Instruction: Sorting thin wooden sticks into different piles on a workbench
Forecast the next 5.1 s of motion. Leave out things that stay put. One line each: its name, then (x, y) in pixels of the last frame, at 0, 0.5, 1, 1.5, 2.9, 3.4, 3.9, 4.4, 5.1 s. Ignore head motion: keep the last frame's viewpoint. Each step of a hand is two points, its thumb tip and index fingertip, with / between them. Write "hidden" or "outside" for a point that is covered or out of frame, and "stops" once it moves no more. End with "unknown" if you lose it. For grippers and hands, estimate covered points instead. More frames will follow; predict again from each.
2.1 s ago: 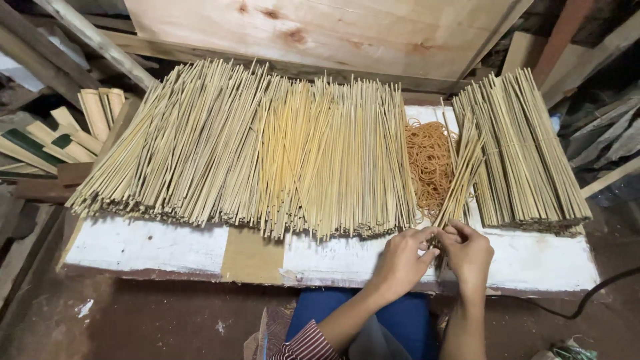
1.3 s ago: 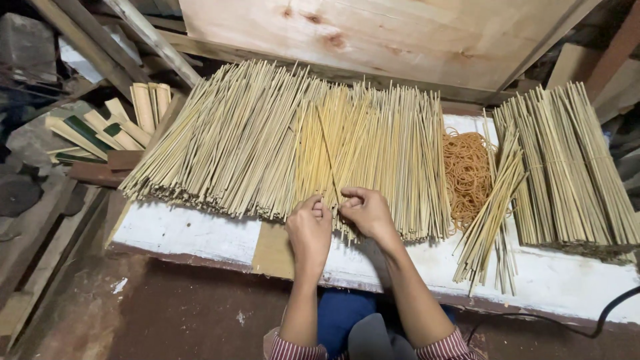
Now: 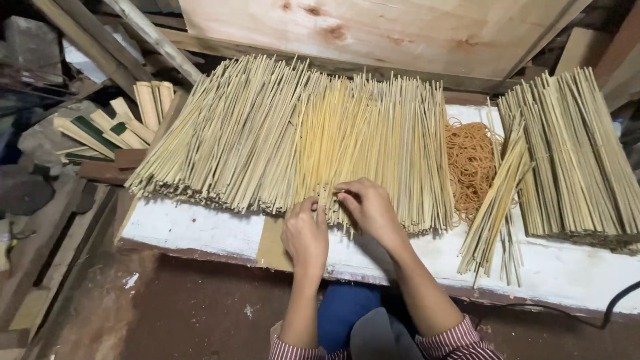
thin wooden stick: hidden hidden hidden hidden (368, 154) (414, 165) hidden hidden hidden
left hand: (321, 212)/(316, 203) (321, 214)/(321, 206) (410, 232)/(411, 216) (444, 238)/(446, 224) (371, 214)/(363, 203) (425, 241)/(406, 206) (455, 239)/(454, 219) (330, 198)/(327, 197) (335, 200)/(335, 200)
right hand: (339, 198)/(335, 192) (341, 200)/(344, 190) (411, 219)/(415, 208) (452, 213)/(462, 201) (371, 193)/(373, 186) (419, 231)/(416, 218) (462, 220)/(479, 219) (339, 190)/(339, 191) (345, 198)/(346, 198)

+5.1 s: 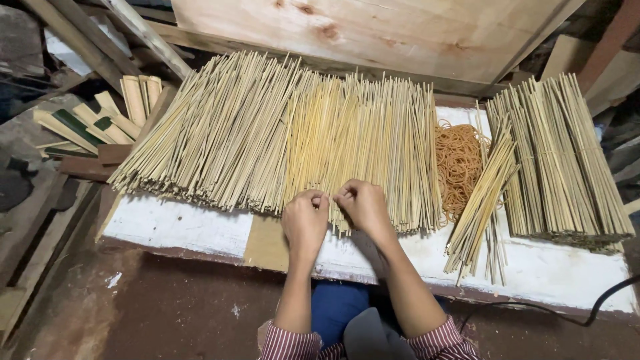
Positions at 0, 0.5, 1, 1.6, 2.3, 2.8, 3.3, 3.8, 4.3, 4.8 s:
thin wooden stick: hidden (352, 151) (478, 192) hidden hidden hidden hidden hidden hidden hidden
thin wooden stick: hidden hidden hidden hidden hidden hidden (477, 166) (513, 187) stops
left hand: (326, 200)/(326, 200) (351, 210)/(352, 205) (445, 241)/(442, 234) (321, 192)/(321, 184) (327, 195)/(331, 191) (332, 197)/(330, 190) (432, 236)/(430, 231) (376, 209)/(376, 202) (332, 199)/(330, 192) (336, 202)/(330, 191)
right hand: (336, 198)/(337, 199) (354, 195)/(358, 185) (460, 220)/(473, 222) (333, 192)/(340, 176) (337, 192)/(347, 177) (338, 193)/(353, 176) (424, 222)/(440, 202) (386, 205)/(397, 194) (341, 197)/(342, 192) (354, 198)/(360, 179)

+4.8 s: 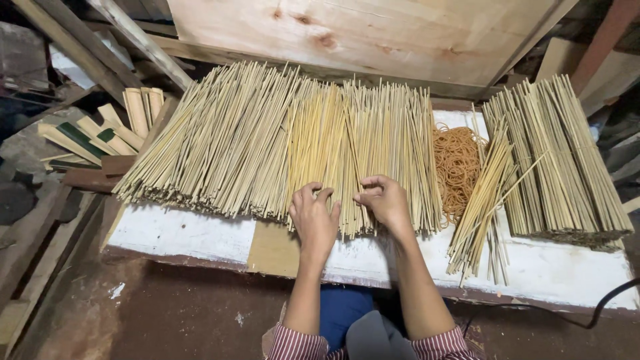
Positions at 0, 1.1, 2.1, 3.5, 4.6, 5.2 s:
thin wooden stick: hidden (358, 156) (391, 140) hidden hidden hidden
left hand: (338, 206)/(332, 195) (369, 191)/(369, 184) (374, 200)/(375, 189) (337, 202)/(338, 196) (431, 224)/(429, 215) (352, 212)/(349, 190)
right hand: (356, 202)/(361, 182) (390, 198)/(397, 190) (378, 189)/(381, 180) (357, 202)/(353, 194) (438, 208)/(451, 197) (357, 199)/(363, 189)

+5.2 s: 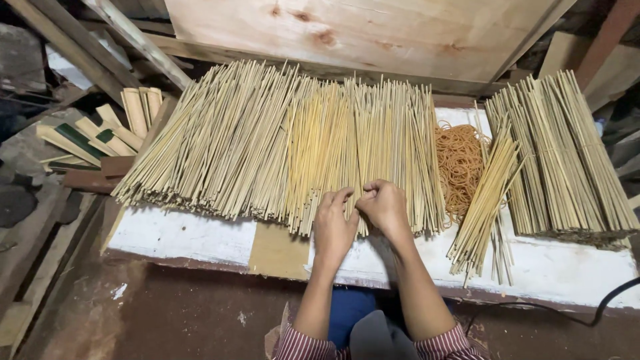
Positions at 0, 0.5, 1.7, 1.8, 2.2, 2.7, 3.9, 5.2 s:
thin wooden stick: (358, 155) (473, 178) hidden hidden hidden hidden hidden hidden
left hand: (355, 213)/(352, 191) (453, 249)/(449, 233) (354, 206)/(350, 202) (353, 205)/(350, 202) (349, 203)/(344, 186) (354, 198)/(354, 190) (400, 202)/(399, 198) (352, 204)/(350, 207)
right hand: (359, 199)/(365, 189) (450, 219)/(460, 207) (366, 201)/(368, 191) (367, 201)/(371, 191) (354, 197)/(369, 185) (358, 195)/(364, 193) (419, 198)/(425, 192) (365, 192)/(369, 186)

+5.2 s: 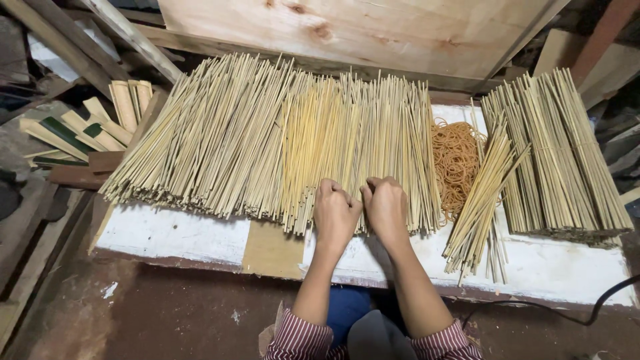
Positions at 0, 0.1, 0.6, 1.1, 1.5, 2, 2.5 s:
thin wooden stick: hidden hidden hidden hidden (369, 152) (487, 183) hidden
left hand: (350, 204)/(347, 207) (347, 203)/(346, 204) (345, 200)/(345, 202) (345, 200)/(344, 202) (374, 208)/(375, 213) (467, 249)/(458, 244) (361, 195)/(361, 187)
right hand: (363, 191)/(367, 185) (361, 188)/(365, 183) (349, 191)/(357, 189) (354, 185)/(359, 191) (374, 195)/(372, 185) (472, 215)/(484, 212) (364, 188)/(370, 177)

